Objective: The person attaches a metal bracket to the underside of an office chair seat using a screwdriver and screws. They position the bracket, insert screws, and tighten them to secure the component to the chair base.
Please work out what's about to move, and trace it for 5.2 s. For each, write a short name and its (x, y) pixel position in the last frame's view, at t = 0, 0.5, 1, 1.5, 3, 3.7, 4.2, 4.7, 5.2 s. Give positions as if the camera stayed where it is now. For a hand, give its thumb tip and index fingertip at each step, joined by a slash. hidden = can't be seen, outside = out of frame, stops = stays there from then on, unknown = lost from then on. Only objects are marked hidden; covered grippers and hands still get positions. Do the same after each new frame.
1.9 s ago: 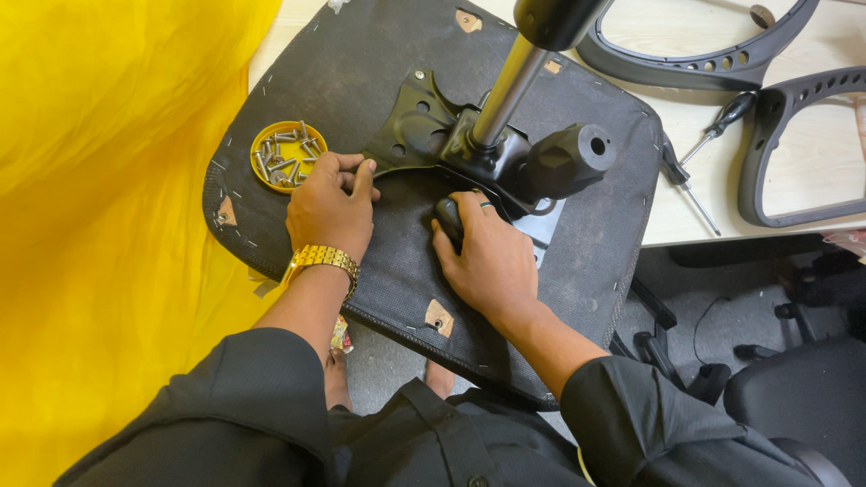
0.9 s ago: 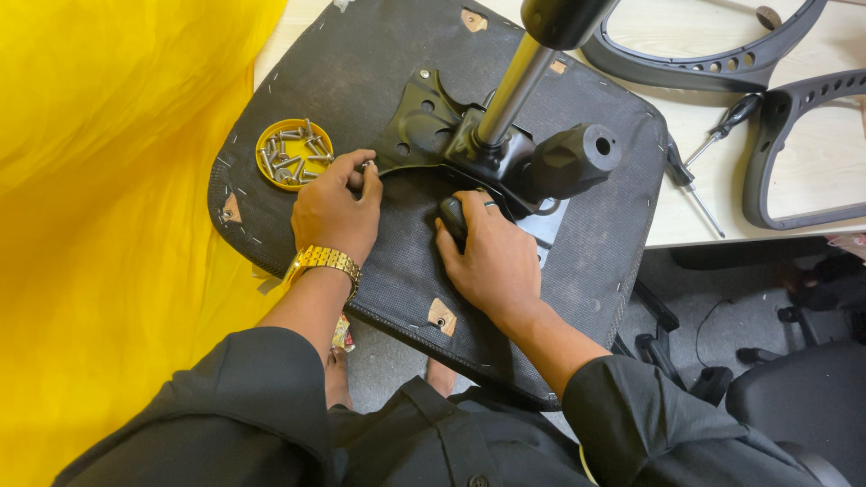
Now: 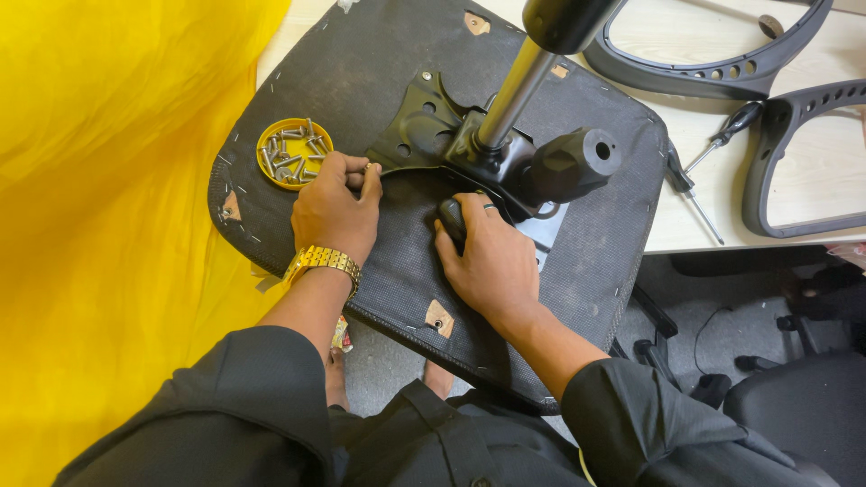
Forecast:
silver screw: (371, 165) (371, 163) (368, 160) (368, 160) (310, 176) (293, 169) (273, 156) hidden hidden
left hand: (376, 169)/(364, 171) (379, 166)/(363, 177) (376, 160)/(357, 178) (375, 159)/(358, 184) (314, 178)/(307, 187) (298, 170)/(290, 176) (279, 156)/(293, 177) (262, 207)/(220, 195) (287, 204)/(216, 179)

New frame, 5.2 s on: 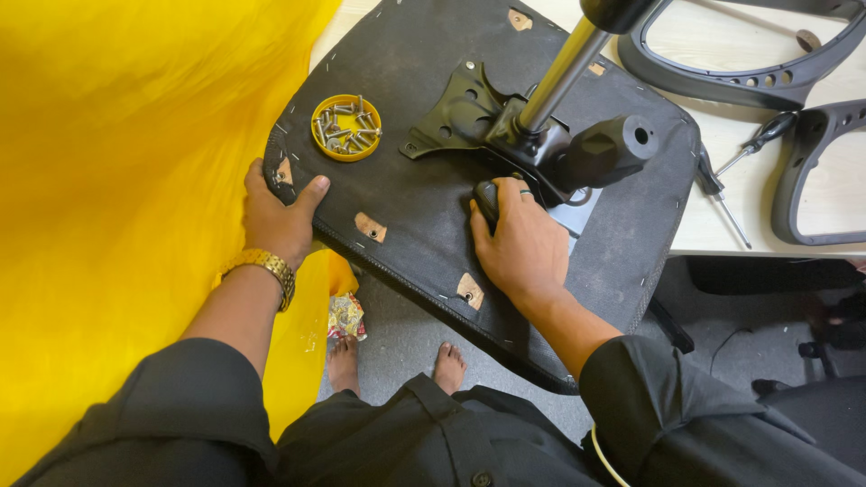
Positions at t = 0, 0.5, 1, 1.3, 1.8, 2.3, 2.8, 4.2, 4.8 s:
black office chair seat with metal bracket and post: (480, 164) (478, 160) (483, 157) (480, 155) (481, 161) (480, 167) (495, 156) (527, 155) (525, 171)
large black-handled screwdriver: (489, 204) (493, 230) (503, 264) (498, 285) (489, 297) (494, 297) (525, 277) (611, 285) (522, 299)
left hand: (325, 184)/(260, 158) (319, 178)/(275, 165) (318, 174)/(269, 167) (314, 178)/(265, 169) (309, 179)/(266, 172) (312, 189)/(273, 185) (333, 200)/(305, 198) (398, 229)/(329, 247) (332, 205)/(350, 220)
right hand: (473, 205)/(495, 190) (475, 232)/(495, 213) (461, 277)/(513, 241) (449, 325)/(503, 260) (445, 327)/(493, 270) (459, 335)/(495, 270) (493, 321)/(530, 256) (563, 315)/(603, 271) (477, 302)/(521, 281)

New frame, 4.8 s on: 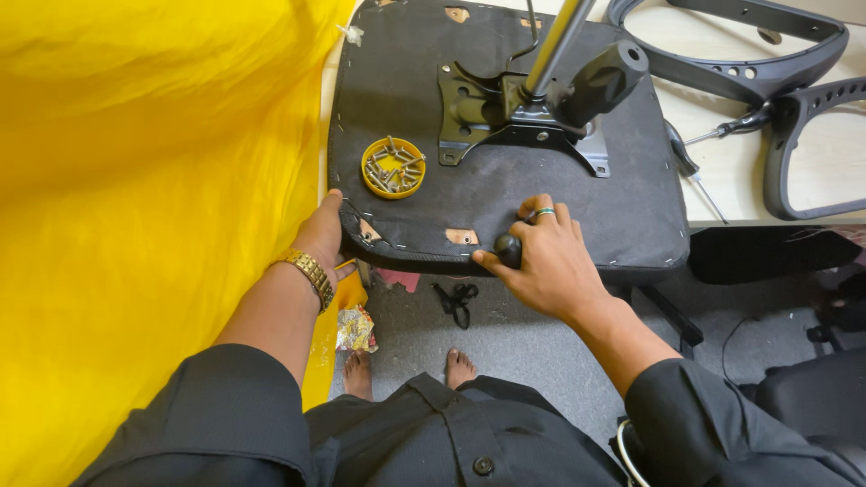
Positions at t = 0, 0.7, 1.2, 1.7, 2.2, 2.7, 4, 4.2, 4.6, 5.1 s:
black office chair seat with metal bracket and post: (507, 146) (537, 132) (472, 93) stops
large black-handled screwdriver: (514, 256) (516, 207) (491, 170) (487, 112) outside outside outside outside outside outside
silver screw: (445, 69) (445, 69) (445, 69) (445, 69) (445, 69) (445, 69) outside outside outside outside
left hand: (336, 190)/(352, 210) (376, 165)/(359, 206) (372, 60)/(385, 92) outside outside/(390, 28) (406, 25)/(415, 56) (412, 86)/(437, 48) stops
right hand: (474, 259)/(513, 243) (473, 194)/(503, 214) (454, 160)/(485, 161) (452, 108)/(491, 85) outside outside outside outside outside outside

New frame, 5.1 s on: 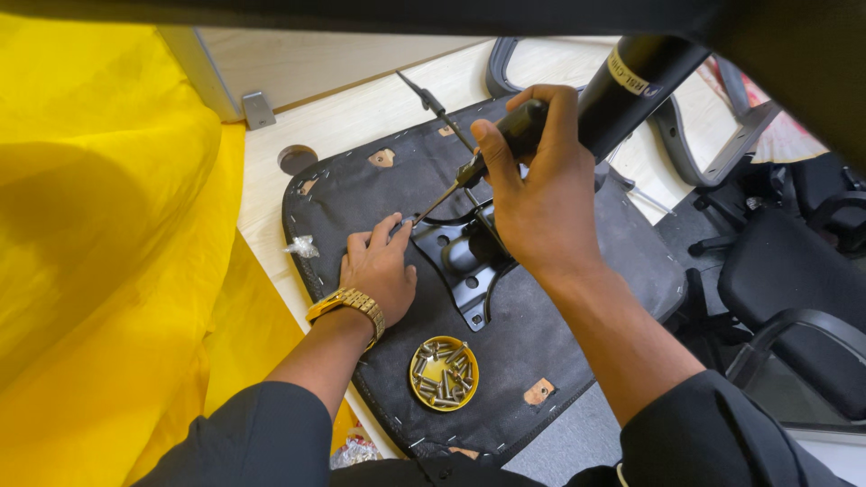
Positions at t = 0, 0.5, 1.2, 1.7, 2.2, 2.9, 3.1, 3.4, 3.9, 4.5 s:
large black-handled screwdriver: (480, 165) (478, 163) (427, 147) (406, 154) (442, 156) (430, 192) (416, 203) (413, 221) (422, 199) (425, 192)
right hand: (477, 127)/(519, 112) (459, 122)/(519, 108) (395, 77)/(435, 78) (377, 74)/(381, 80) (441, 85)/(463, 91) (431, 117)/(452, 123) (406, 128)/(448, 159) (412, 126)/(438, 127) (415, 120)/(452, 98) (420, 122)/(456, 125)

